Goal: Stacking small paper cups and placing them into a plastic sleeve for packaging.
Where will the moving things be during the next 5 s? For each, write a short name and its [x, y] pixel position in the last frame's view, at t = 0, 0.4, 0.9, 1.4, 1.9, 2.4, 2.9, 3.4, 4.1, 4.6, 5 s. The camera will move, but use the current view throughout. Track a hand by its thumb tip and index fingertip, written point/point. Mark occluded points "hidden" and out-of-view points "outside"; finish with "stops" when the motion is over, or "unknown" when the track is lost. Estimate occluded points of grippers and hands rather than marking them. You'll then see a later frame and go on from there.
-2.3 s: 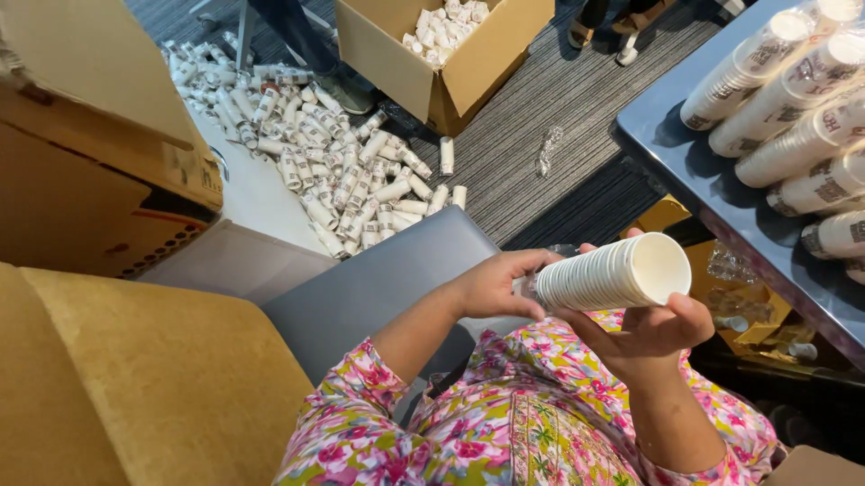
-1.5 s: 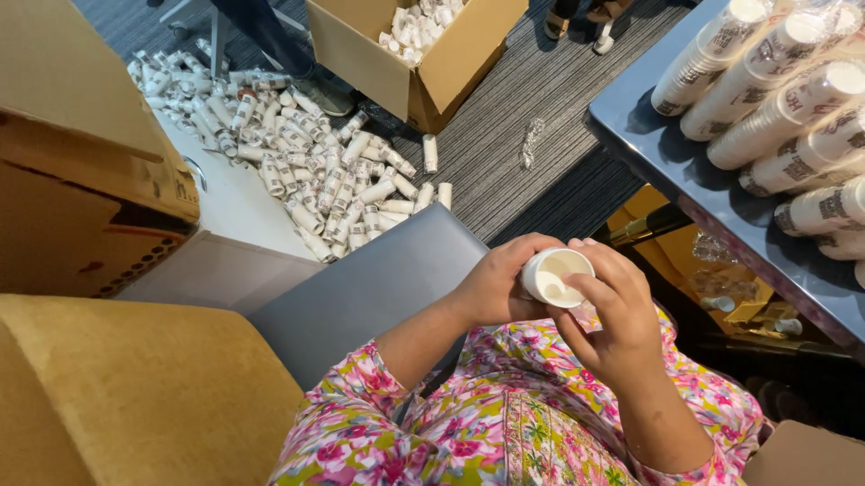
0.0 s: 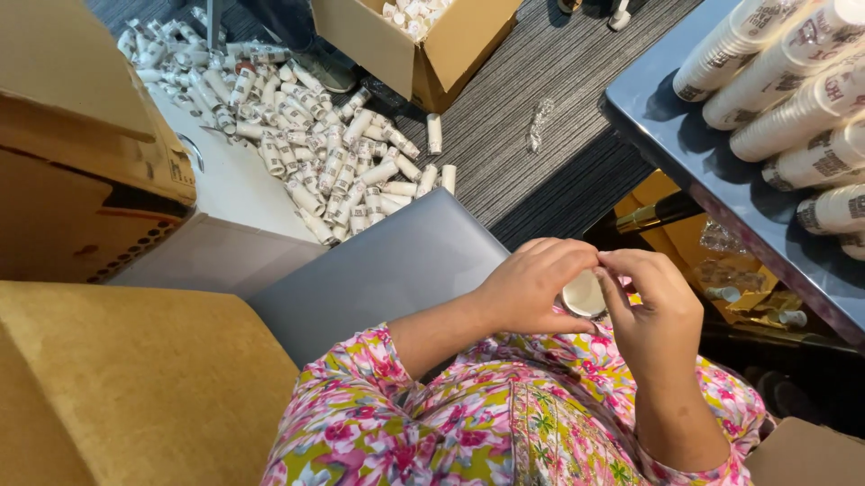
stack of white paper cups: [582, 292] [584, 288] [580, 290] [576, 273] [581, 264] [574, 261] [547, 299] [582, 279] [615, 282] [599, 253] [590, 259]
clear plastic sleeve: [582, 292] [584, 288] [580, 290] [588, 283] [590, 270] [582, 270] [551, 297] [587, 279] [633, 284] [624, 254] [600, 262]
left hand: [587, 328]/[595, 262] [592, 327]/[600, 260] [582, 283]/[596, 259] [583, 318]/[581, 296] [582, 296]/[575, 273] [578, 279]/[578, 265] [586, 289]/[572, 260] [586, 306]/[590, 271] [607, 300]/[635, 287] [595, 279]/[604, 217] [579, 286]/[601, 236]
right hand: [598, 270]/[606, 258] [605, 279]/[614, 268] [594, 291]/[599, 278] [612, 271]/[617, 263] [619, 270]/[615, 258] [601, 276]/[602, 260] [577, 292]/[599, 266] [606, 290]/[618, 297] [686, 292]/[714, 310] [645, 287]/[675, 265] [600, 290]/[618, 282]

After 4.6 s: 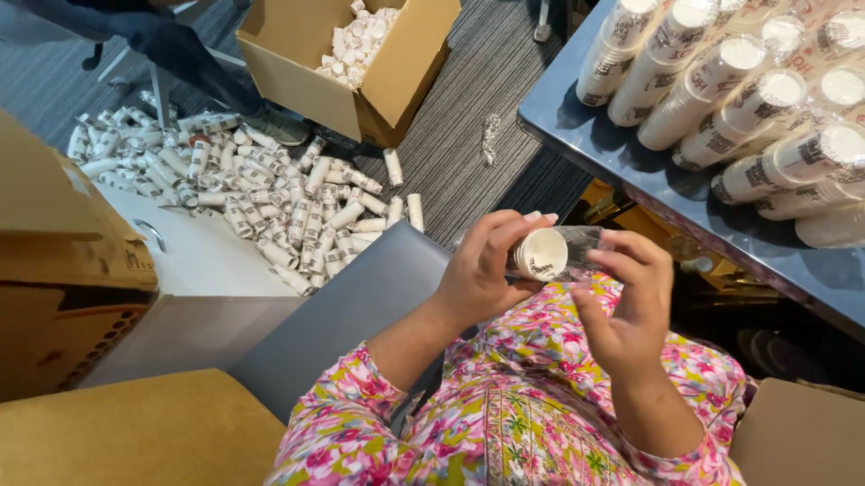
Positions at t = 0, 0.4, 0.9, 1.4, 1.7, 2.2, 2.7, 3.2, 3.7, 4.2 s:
stack of white paper cups: [539, 255] [533, 262] [535, 294] [534, 280] [531, 280] [549, 260] [512, 257] [498, 286] [520, 271] [555, 268]
clear plastic sleeve: [561, 252] [542, 263] [535, 294] [534, 280] [531, 280] [540, 263] [506, 254] [492, 284] [515, 269] [552, 266]
left hand: [546, 279]/[532, 222] [534, 289]/[537, 239] [564, 316]/[551, 265] [561, 316]/[540, 255] [551, 317]/[542, 229] [412, 281]/[536, 207] [522, 297]/[521, 232] [560, 308]/[540, 246] [574, 316]/[553, 244] [587, 291]/[551, 227]
right hand: [585, 280]/[607, 254] [551, 290]/[564, 280] [558, 289]/[587, 278] [564, 284]/[559, 268] [542, 309]/[542, 293] [621, 267]/[609, 239] [584, 281]/[562, 270] [567, 288]/[558, 266] [588, 280]/[586, 244] [580, 292]/[597, 222]

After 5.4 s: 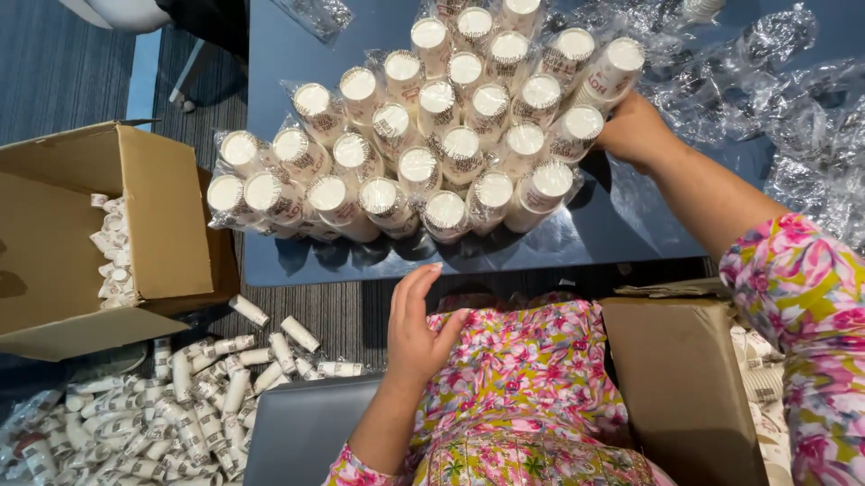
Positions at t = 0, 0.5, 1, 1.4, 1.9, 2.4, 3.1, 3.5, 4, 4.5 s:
stack of white paper cups: [608, 81] [602, 84] [566, 65] hidden hidden hidden hidden hidden hidden hidden
clear plastic sleeve: [608, 81] [602, 84] [566, 65] hidden hidden hidden hidden hidden hidden hidden
stack of white paper cups: hidden hidden hidden hidden [823, 347] [849, 348] [842, 356] stops
left hand: [463, 309]/[434, 270] [459, 307]/[437, 269] [581, 367]/[587, 330] outside [819, 377]/outside [826, 366]/outside [808, 381]/outside [816, 380]/outside stops
right hand: [571, 135]/[571, 102] [575, 153]/[567, 119] [845, 307]/[843, 264] [711, 329]/[709, 308] [822, 373]/[838, 366] [721, 310]/[729, 297] outside [735, 360]/[751, 343] [745, 365]/[754, 353] [833, 393]/[852, 382]

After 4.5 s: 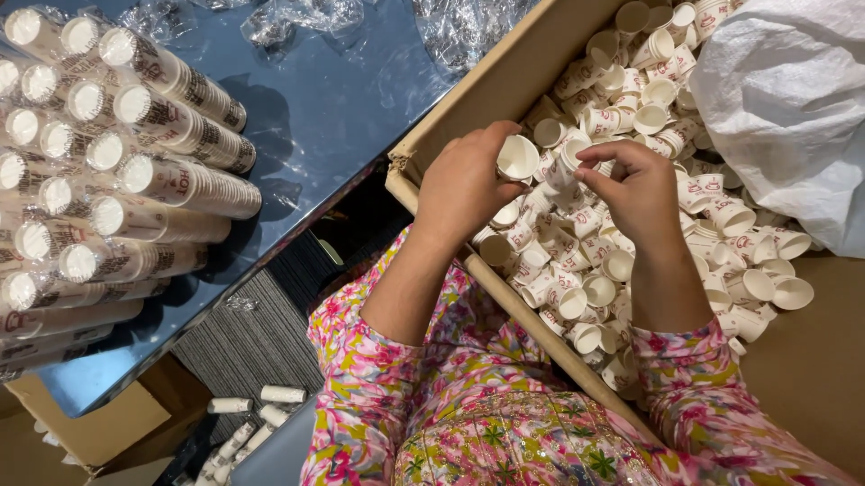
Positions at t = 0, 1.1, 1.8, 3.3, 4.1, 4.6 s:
stack of white paper cups: [516, 158] [517, 152] [496, 143] [511, 158] [516, 146] [517, 151]
left hand: [521, 191]/[514, 129] [511, 191]/[520, 122] [501, 187]/[524, 120] [506, 198]/[498, 109] [499, 181]/[509, 101] [499, 190]/[514, 116]
right hand: [576, 175]/[582, 156] [577, 155]/[577, 149] [520, 220]/[509, 200] [572, 168]/[579, 165] [555, 149]/[550, 132] [511, 209]/[513, 202]

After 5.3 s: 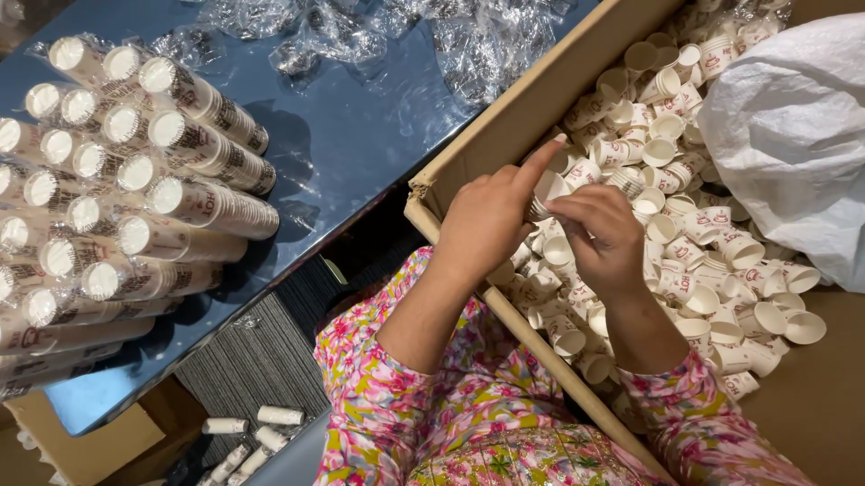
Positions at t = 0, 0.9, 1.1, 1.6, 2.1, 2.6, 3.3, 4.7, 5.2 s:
stack of white paper cups: [543, 197] [548, 206] [550, 199] [536, 181] [542, 169] [536, 173] [552, 179] [548, 179] [561, 177]
left hand: [527, 225]/[547, 139] [530, 227]/[541, 180] [525, 220]/[538, 178] [522, 216]/[521, 166] [522, 208]/[529, 150] [524, 211]/[520, 158] [526, 209]/[533, 163] [528, 211]/[532, 166] [535, 209]/[552, 160]
right hand: [558, 215]/[553, 205] [567, 187]/[565, 179] [546, 185]/[547, 180] [601, 187]/[604, 169] [572, 192]/[573, 178] [594, 193]/[586, 184] [543, 210]/[548, 199] [630, 171]/[626, 149] [750, 262]/[755, 268]

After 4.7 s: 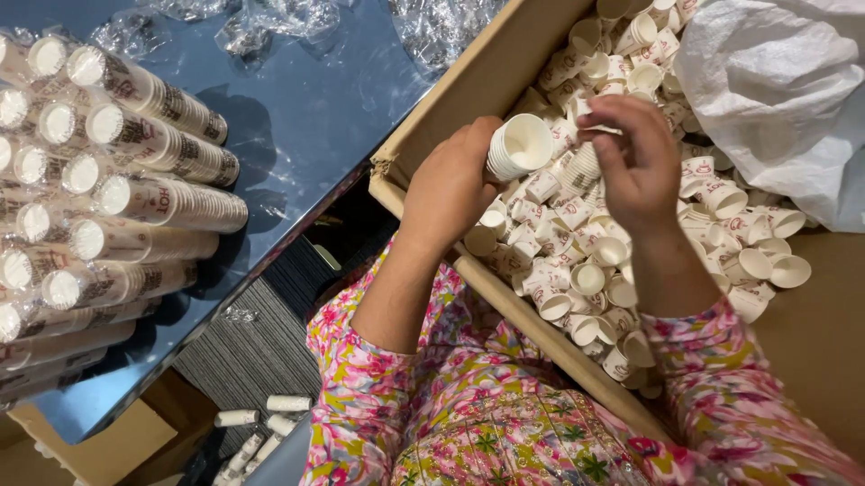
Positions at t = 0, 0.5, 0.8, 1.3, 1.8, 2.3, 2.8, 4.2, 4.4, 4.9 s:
stack of white paper cups: [518, 147] [531, 144] [531, 145] [530, 139] [524, 136] [534, 154] [541, 142] [529, 134] stops
small printed paper cup: hidden hidden hidden hidden hidden hidden hidden [608, 96] [563, 114] hidden
left hand: [501, 182]/[500, 135] [508, 180]/[520, 126] [510, 176]/[521, 126] [513, 179]/[516, 120] [509, 179]/[506, 121] [511, 187]/[520, 132] [511, 187]/[517, 124] [508, 181]/[500, 121] stops
right hand: [599, 131]/[594, 108] [742, 214]/[747, 220] [701, 210]/[710, 216] [572, 168]/[571, 169] [536, 181]/[537, 157] [539, 188]/[549, 130] [532, 171]/[529, 162] [626, 124]/[639, 108] [578, 152]/[574, 129] [544, 157]/[542, 140]

